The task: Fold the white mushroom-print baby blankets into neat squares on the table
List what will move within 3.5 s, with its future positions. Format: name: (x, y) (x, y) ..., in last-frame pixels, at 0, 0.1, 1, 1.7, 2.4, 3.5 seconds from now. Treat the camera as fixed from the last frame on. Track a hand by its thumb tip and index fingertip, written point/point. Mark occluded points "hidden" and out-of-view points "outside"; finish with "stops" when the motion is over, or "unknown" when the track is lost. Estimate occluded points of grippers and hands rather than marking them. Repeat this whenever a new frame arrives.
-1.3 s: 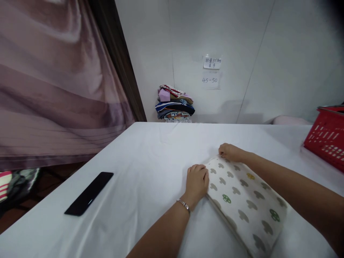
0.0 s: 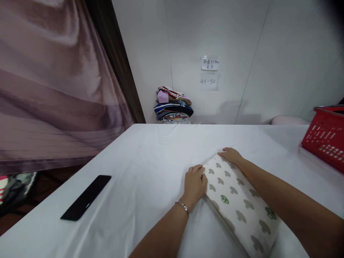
white mushroom-print baby blanket: (240, 199) (239, 199) (240, 194) (249, 197) (245, 193) (244, 194)
left hand: (204, 176)/(208, 171) (203, 176)/(208, 171) (203, 174)/(206, 169) (219, 188)/(222, 189) (211, 183)/(215, 183) (219, 188)/(216, 185)
right hand: (219, 152)/(222, 151) (219, 152)/(222, 151) (270, 185)/(272, 179) (232, 163)/(228, 165) (220, 160)/(221, 164) (212, 157)/(214, 159)

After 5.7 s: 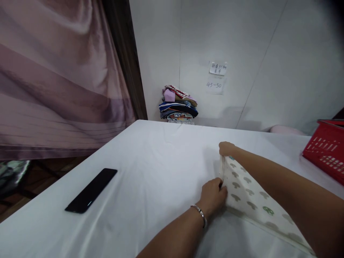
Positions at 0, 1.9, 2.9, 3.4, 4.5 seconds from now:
white mushroom-print baby blanket: (252, 196) (252, 196) (265, 185) (261, 193) (259, 193)
left hand: (223, 188)/(223, 188) (224, 189)/(223, 182) (222, 179)/(221, 180) (229, 168)/(222, 168) (229, 161)/(223, 162)

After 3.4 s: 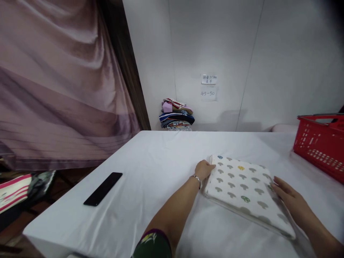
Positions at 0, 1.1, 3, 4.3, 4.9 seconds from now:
left hand: (215, 166)/(210, 167) (217, 161)/(212, 162) (215, 164)/(210, 163) (214, 156)/(212, 156) (214, 153)/(213, 154)

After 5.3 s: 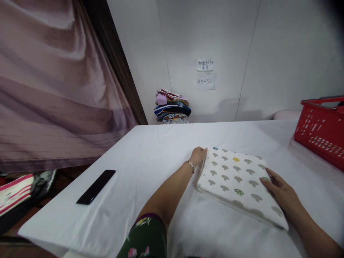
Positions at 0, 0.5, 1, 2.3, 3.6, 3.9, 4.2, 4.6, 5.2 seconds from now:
left hand: (207, 149)/(205, 153) (211, 163)/(206, 159) (209, 164)/(203, 159) (210, 153)/(208, 156) (204, 158)/(205, 160) (205, 163)/(205, 164) (209, 164)/(206, 165) (211, 165)/(207, 165) (207, 165)/(204, 165)

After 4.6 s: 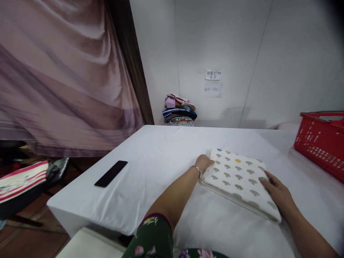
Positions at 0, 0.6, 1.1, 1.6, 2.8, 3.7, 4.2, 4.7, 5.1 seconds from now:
white mushroom-print baby blanket: (239, 178) (238, 177) (237, 176) (238, 177) (233, 180) (235, 177) (231, 176) stops
left hand: (214, 163)/(210, 163) (211, 163)/(208, 163) (211, 163)/(208, 161) (210, 162)/(207, 160) (209, 161)/(208, 162) (210, 151)/(213, 154) stops
right hand: (260, 177)/(265, 172) (260, 177)/(264, 172) (246, 186)/(244, 172) (207, 190)/(207, 174) (215, 160)/(214, 154) (215, 149)/(213, 149) (214, 147)/(211, 149) (212, 147)/(209, 147) (212, 148)/(208, 147)

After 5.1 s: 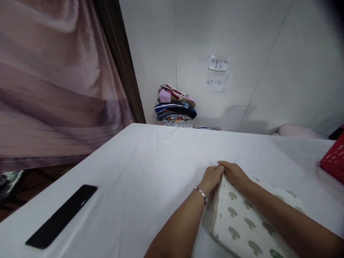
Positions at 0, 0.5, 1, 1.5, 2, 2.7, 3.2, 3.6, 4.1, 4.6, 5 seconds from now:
white mushroom-print baby blanket: (255, 217) (253, 217) (256, 216) (262, 215) (263, 217) (265, 221) (266, 225) (268, 228) (264, 231) (255, 223) (261, 223)
left hand: (222, 169)/(224, 176) (220, 176)/(220, 178) (223, 175)/(219, 169) (223, 175)/(218, 169) (222, 174)/(218, 170) (221, 172)/(219, 168) (222, 170)/(222, 170) (225, 190)/(219, 181) (222, 192)/(219, 182) (220, 190)/(219, 185) (219, 191)/(219, 185)
right hand: (223, 167)/(216, 163) (223, 166)/(221, 171) (227, 176)/(221, 168) (225, 210)/(217, 188) (225, 218)/(219, 196) (214, 251)/(209, 216) (218, 247)/(209, 218) (220, 252)/(209, 219) (238, 196)/(231, 181) (219, 176)/(220, 168) (249, 180)/(248, 171)

